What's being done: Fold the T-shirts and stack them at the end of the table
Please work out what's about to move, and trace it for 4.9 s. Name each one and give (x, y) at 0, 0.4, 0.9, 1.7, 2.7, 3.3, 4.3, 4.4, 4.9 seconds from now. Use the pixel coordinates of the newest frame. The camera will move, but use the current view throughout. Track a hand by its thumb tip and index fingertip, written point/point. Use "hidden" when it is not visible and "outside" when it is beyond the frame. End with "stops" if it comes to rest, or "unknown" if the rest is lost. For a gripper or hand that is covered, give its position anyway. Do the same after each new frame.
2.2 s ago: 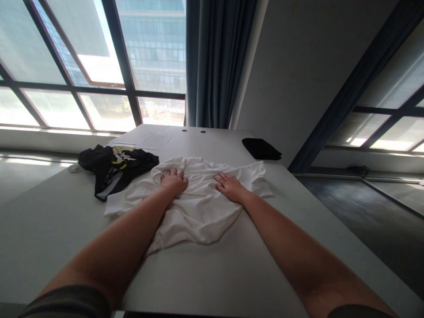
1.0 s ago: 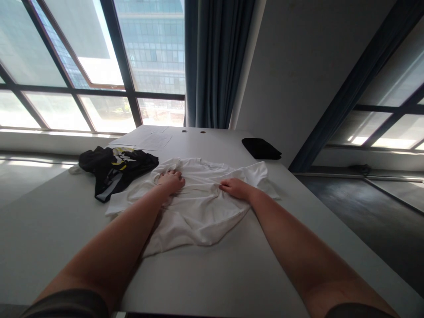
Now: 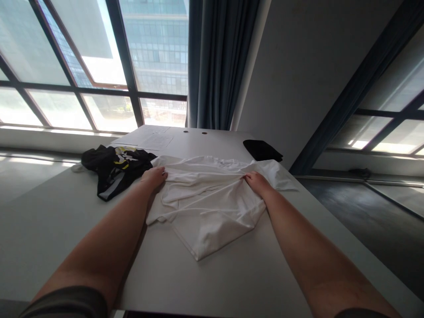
white T-shirt: (209, 200) (210, 201) (215, 208) (216, 220) stops
left hand: (167, 174)/(166, 173) (195, 187)/(197, 182) (212, 227)/(210, 216) (210, 193)/(211, 182) (207, 194)/(202, 191) (190, 178)/(186, 172) (184, 176)/(181, 170) stops
right hand: (244, 176)/(243, 178) (241, 177)/(238, 176) (238, 180)/(237, 174) (236, 187)/(237, 188) (232, 182)/(235, 186) (245, 174)/(248, 170) (278, 187)/(282, 185) (283, 186)/(287, 184) (281, 189)/(286, 184)

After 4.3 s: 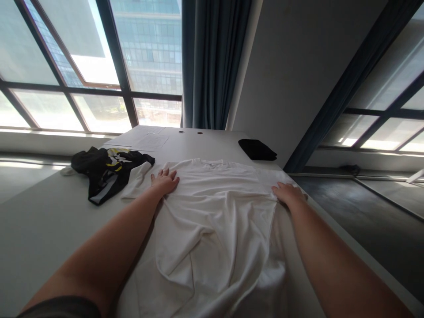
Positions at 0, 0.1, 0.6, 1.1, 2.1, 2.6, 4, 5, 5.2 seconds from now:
white T-shirt: (213, 219) (215, 219) (212, 220) (214, 221) (222, 221) (222, 224) (217, 223) (219, 220) (221, 219)
left hand: (179, 177)/(176, 171) (179, 177)/(176, 171) (179, 177)/(176, 171) (179, 177)/(176, 172) (208, 238)/(215, 233) (208, 214)/(209, 211) (197, 231)/(211, 209) (188, 175)/(185, 170) (190, 169)/(186, 164)
right hand: (272, 185)/(276, 184) (277, 184)/(281, 183) (276, 187)/(281, 182) (287, 192)/(297, 186) (256, 234)/(252, 233) (241, 210)/(242, 214) (246, 192)/(249, 184) (244, 198)/(243, 187) (244, 198)/(243, 187)

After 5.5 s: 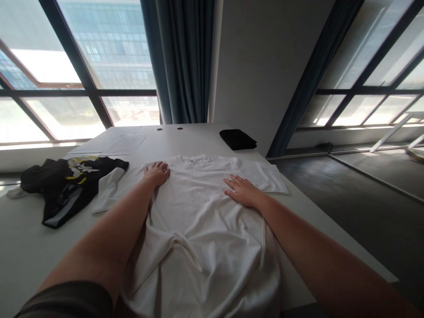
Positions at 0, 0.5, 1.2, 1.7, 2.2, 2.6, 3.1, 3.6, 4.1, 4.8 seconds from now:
left hand: (169, 169)/(167, 165) (173, 167)/(170, 161) (149, 186)/(155, 182) (130, 191)/(131, 187) (135, 191)/(129, 184) stops
right hand: (225, 192)/(225, 180) (255, 174)/(259, 169) (255, 174)/(259, 169) (264, 177)/(265, 173) (276, 178)/(282, 178) (278, 171)/(281, 168) (264, 168)/(262, 162) (235, 179)/(230, 164) (223, 188)/(220, 176) (231, 179)/(229, 167)

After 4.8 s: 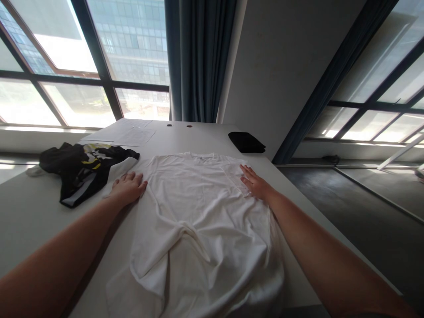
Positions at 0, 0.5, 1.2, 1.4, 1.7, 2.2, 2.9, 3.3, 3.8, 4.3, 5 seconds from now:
white T-shirt: (203, 214) (203, 214) (203, 213) (203, 213) (203, 213) (203, 213) (205, 214) (202, 208) (197, 199) (197, 190) (197, 188)
left hand: (146, 181)/(142, 175) (124, 179)/(114, 178) (113, 167)/(115, 163) unknown
right hand: (240, 179)/(238, 168) (237, 185)/(236, 175) (237, 187)/(235, 176) (237, 187)/(235, 176) (237, 187)/(235, 176) (236, 186)/(235, 176) (235, 185)/(234, 175) (232, 178)/(230, 169) (227, 167)/(226, 160) (223, 159)/(222, 153) (239, 171)/(237, 171)

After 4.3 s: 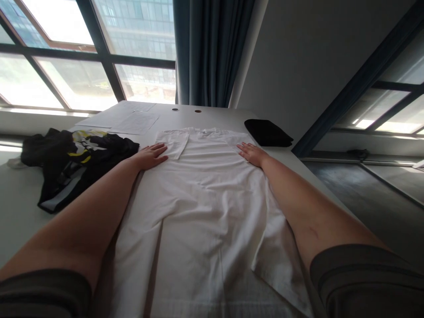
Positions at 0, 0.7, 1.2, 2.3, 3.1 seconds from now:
white T-shirt: (205, 190) (207, 191) (215, 202) (216, 222) (202, 218)
left hand: (166, 157)/(167, 147) (156, 168)/(156, 160) (133, 241)/(143, 215) (109, 302)/(122, 255) (78, 312)/(96, 267)
right hand: (239, 153)/(237, 146) (264, 174)/(259, 173) (280, 233)/(297, 241) (311, 309)/(291, 263) (230, 228)/(231, 226)

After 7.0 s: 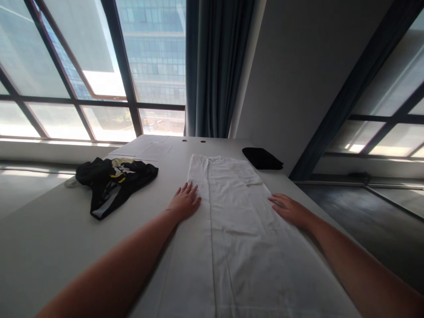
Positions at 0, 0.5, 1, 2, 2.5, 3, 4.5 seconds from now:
left hand: (199, 199)/(196, 187) (197, 215)/(190, 201) (213, 233)/(218, 220) (210, 231)/(217, 221) (235, 244)/(240, 244) (309, 287)/(318, 252) (288, 261)/(287, 254)
right hand: (272, 206)/(265, 199) (287, 217)/(279, 210) (283, 213)/(276, 208) (285, 215)/(271, 208) (284, 225)/(268, 219) (270, 218)/(264, 216) (265, 211)/(262, 206)

